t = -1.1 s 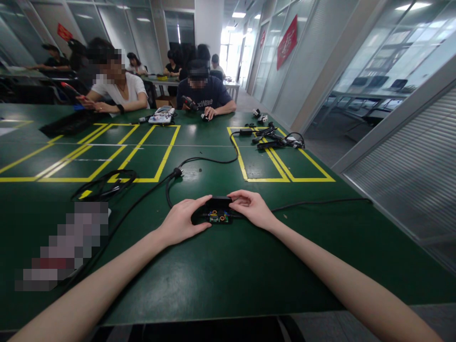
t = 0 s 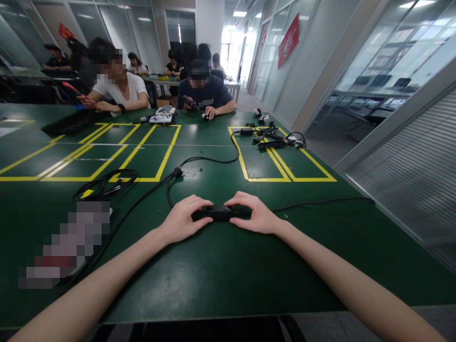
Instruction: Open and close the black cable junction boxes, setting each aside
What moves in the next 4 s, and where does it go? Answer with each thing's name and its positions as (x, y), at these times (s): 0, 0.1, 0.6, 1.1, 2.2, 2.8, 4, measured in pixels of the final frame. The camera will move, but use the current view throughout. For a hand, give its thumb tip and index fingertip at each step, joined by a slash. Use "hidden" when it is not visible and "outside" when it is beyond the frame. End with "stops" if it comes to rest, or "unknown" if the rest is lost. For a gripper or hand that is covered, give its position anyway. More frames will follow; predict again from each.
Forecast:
black cable junction box with power cord: (220, 213) (220, 211) (222, 217) (220, 220) (221, 218) (222, 218) (227, 222)
left hand: (211, 218)/(213, 208) (211, 214)/(213, 207) (217, 222)/(217, 213) (219, 226)/(220, 211) (218, 222)/(220, 210) (217, 218)/(222, 213) (218, 226)/(218, 216)
right hand: (231, 219)/(224, 208) (229, 219)/(222, 207) (223, 223)/(226, 217) (221, 226)/(220, 219) (226, 228)/(221, 220) (223, 219)/(217, 216) (226, 234)/(222, 219)

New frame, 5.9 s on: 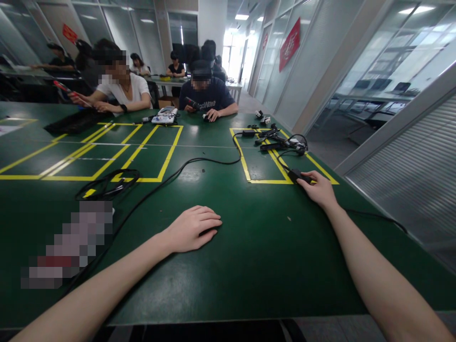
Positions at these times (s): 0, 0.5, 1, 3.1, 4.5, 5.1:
black cable junction box with power cord: (300, 178) (304, 177) (308, 177) (310, 177) (223, 227) (222, 227)
left hand: (216, 230)/(224, 226) (216, 231)/(224, 227) (216, 231)/(222, 228) (215, 232)/(221, 229) (218, 236)/(225, 212) (214, 222)/(216, 225)
right hand: (297, 180)/(299, 176) (299, 178)/(303, 174) (307, 171)/(311, 168) (301, 178)/(305, 175) (227, 231)/(221, 222) (230, 226)/(226, 223)

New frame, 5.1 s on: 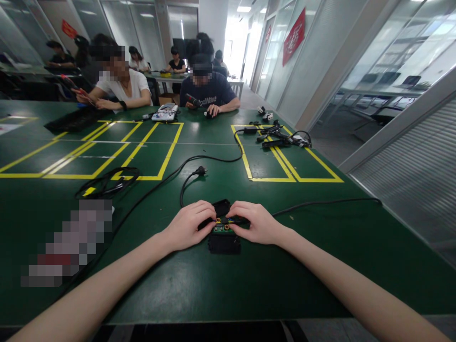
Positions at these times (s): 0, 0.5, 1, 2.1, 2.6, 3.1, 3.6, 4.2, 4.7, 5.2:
black cable junction box with power cord: (223, 226) (223, 227) (219, 222) (218, 220) (221, 217) (222, 213) (221, 214) (222, 222) stops
left hand: (215, 221)/(217, 224) (214, 221)/(212, 224) (211, 217)/(211, 219) (211, 214)/(211, 217) (212, 213)/(212, 216) (214, 218)/(211, 214) (214, 223)/(210, 214) (204, 218)/(208, 220) (205, 222)/(208, 224) (207, 221)/(211, 223)
right hand: (231, 225)/(227, 222) (230, 226)/(232, 222) (225, 248)/(227, 233) (225, 243)/(226, 239) (232, 217)/(233, 217) (233, 210)/(230, 211) (232, 211)/(230, 212) (238, 220)/(234, 220) (238, 223)/(235, 222) (240, 221)/(241, 222)

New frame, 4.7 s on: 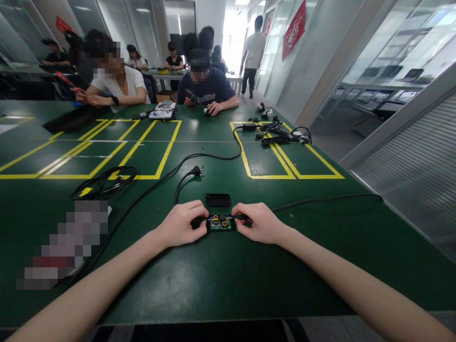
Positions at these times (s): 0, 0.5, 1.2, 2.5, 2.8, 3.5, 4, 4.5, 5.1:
left hand: (203, 221)/(207, 223) (206, 220)/(209, 222) (206, 221)/(210, 223) (214, 230)/(217, 206) (214, 230)/(217, 208) (212, 229)/(208, 214) (212, 230)/(205, 216) (212, 230)/(208, 215) (213, 229)/(203, 221)
right hand: (237, 222)/(234, 221) (239, 220)/(240, 220) (236, 227)/(240, 223) (230, 210)/(230, 201) (230, 211)/(231, 201) (231, 212)/(230, 203) (231, 213)/(231, 205) (232, 215)/(232, 207) (233, 226)/(232, 218)

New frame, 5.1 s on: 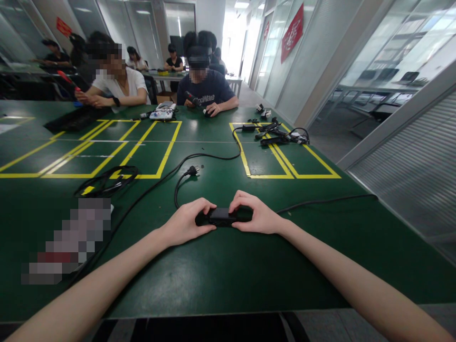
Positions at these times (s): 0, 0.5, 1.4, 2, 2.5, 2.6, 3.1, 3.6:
left hand: (213, 227)/(204, 218) (215, 224)/(215, 211) (220, 226)/(218, 218) (222, 228)/(220, 215) (221, 221)/(219, 214) (222, 222)/(220, 212) (221, 223)/(214, 218) (217, 222)/(226, 204)
right hand: (233, 224)/(231, 216) (229, 223)/(221, 210) (223, 227)/(220, 215) (223, 228)/(221, 216) (231, 220)/(219, 212) (227, 225)/(217, 211) (226, 223)/(223, 214) (228, 214)/(227, 212)

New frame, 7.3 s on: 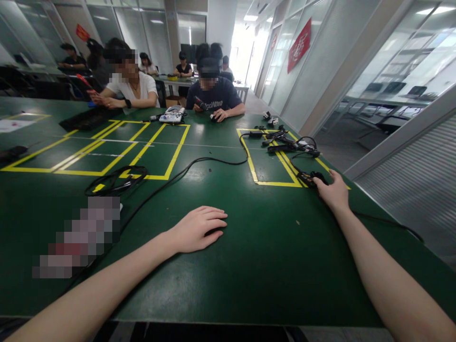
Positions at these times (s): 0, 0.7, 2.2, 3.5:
black cable junction box with power cord: (315, 178) (308, 178) (305, 180) (226, 228)
left hand: (222, 233)/(227, 229) (222, 233)/(228, 229) (223, 234)/(229, 229) (226, 242)/(232, 212)

